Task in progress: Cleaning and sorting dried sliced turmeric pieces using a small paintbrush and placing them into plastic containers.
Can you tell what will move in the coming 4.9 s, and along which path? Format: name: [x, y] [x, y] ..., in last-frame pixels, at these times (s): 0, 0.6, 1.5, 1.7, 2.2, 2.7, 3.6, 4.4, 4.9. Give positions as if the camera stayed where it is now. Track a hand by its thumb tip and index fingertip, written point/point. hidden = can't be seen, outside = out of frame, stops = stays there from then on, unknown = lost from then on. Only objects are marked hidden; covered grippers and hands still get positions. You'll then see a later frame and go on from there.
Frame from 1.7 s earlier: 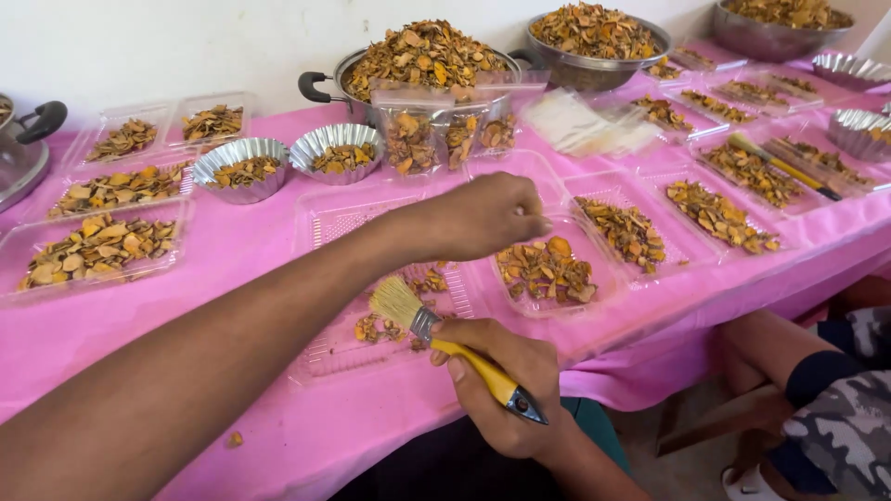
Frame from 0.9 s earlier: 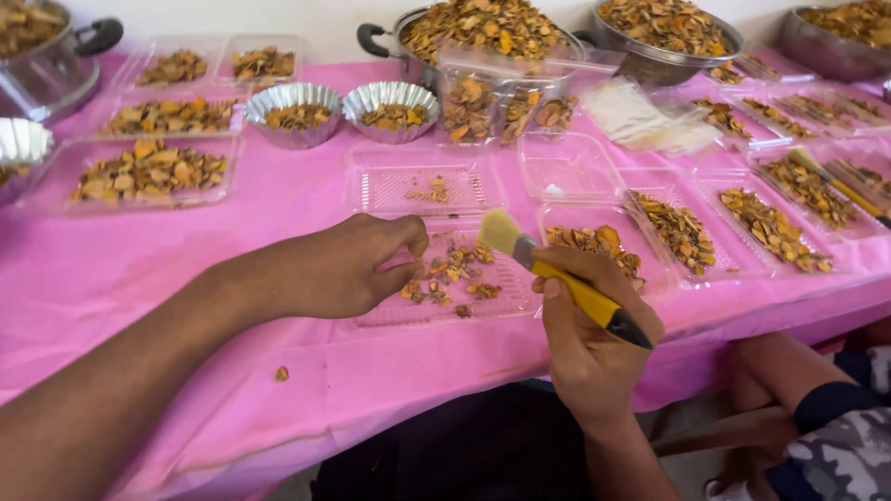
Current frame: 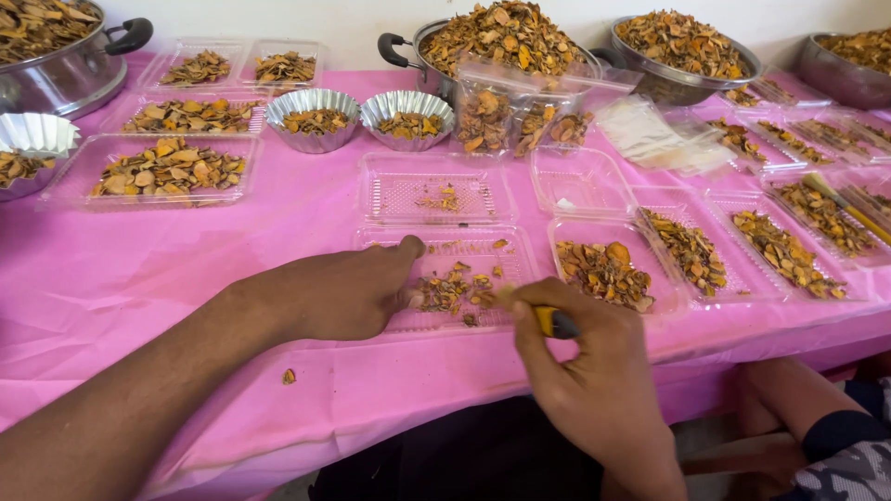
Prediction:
yellow-handled paintbrush: [536, 315] [509, 290] [546, 297] [555, 310] [528, 322] [517, 333] [502, 347] [518, 355] [648, 303]
left hand: [403, 303]/[405, 284] [393, 308]/[432, 272] [449, 240]/[435, 262] [449, 245]/[440, 265] [443, 243]/[435, 261] [438, 234]/[435, 256] [440, 246]/[439, 264] [644, 260]/[621, 267] [494, 270]/[495, 274]
right hand: [515, 309]/[498, 304] [499, 292]/[481, 280] [550, 309]/[543, 291] [570, 322]/[567, 293] [541, 336]/[529, 306] [530, 354]/[519, 320] [512, 363]/[498, 329] [516, 356]/[506, 319] [651, 308]/[647, 286]

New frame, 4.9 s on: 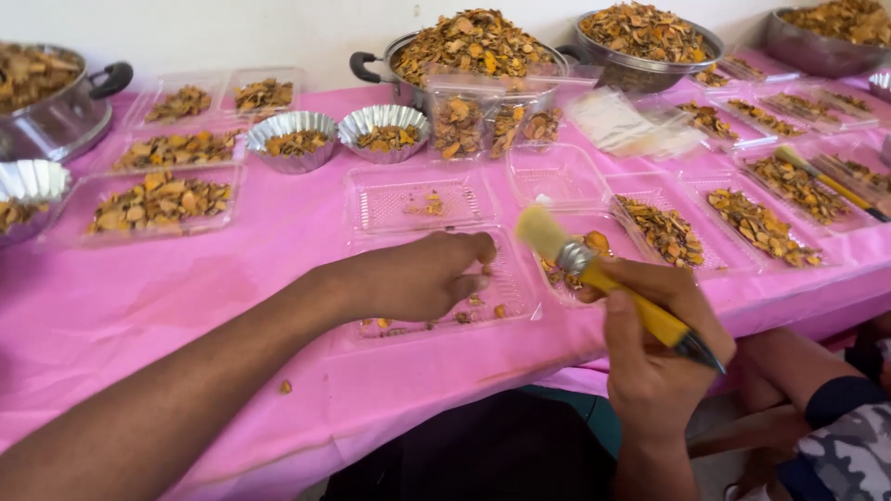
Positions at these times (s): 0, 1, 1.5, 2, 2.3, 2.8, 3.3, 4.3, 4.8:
yellow-handled paintbrush: [613, 284] [441, 273] [428, 297] [454, 303] [499, 265] [471, 298] [460, 275] [466, 296] [484, 280]
left hand: [474, 267]/[476, 270] [356, 246]/[363, 230] [351, 246]/[354, 228] [350, 249]/[351, 221] [346, 254]/[351, 234] [347, 254]/[351, 229] [346, 255]/[353, 240] stops
right hand: [615, 289]/[611, 269] [431, 281]/[416, 276] [422, 312]/[397, 298] [438, 296]/[436, 316] [482, 260]/[474, 275] [462, 286]/[452, 296] [442, 279]/[433, 276] [447, 284]/[442, 296] [471, 272]/[457, 282]

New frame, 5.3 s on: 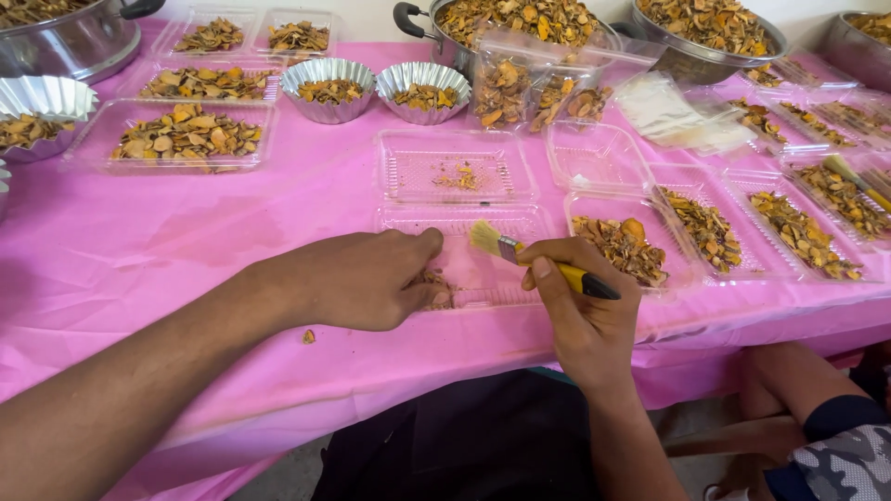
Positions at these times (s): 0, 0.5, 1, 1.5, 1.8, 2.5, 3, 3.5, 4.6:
yellow-handled paintbrush: [543, 263] [542, 262] [541, 265] [540, 265] [539, 266] [538, 269] [537, 272] [535, 272] [583, 267]
left hand: [434, 288]/[428, 273] [412, 273]/[416, 252] [412, 288]/[401, 280] [423, 279]/[417, 269] [407, 282]/[405, 268] [411, 279]/[403, 278] [407, 284]/[402, 279] [406, 279]/[405, 278] [433, 234]/[443, 237]
right hand: [536, 254]/[518, 258] [538, 258]/[517, 260] [537, 262]/[514, 263] [536, 263]/[513, 264] [536, 263]/[513, 266] [533, 267]/[512, 268] [530, 270]/[511, 270] [530, 271]/[511, 272] [606, 281]/[592, 258]

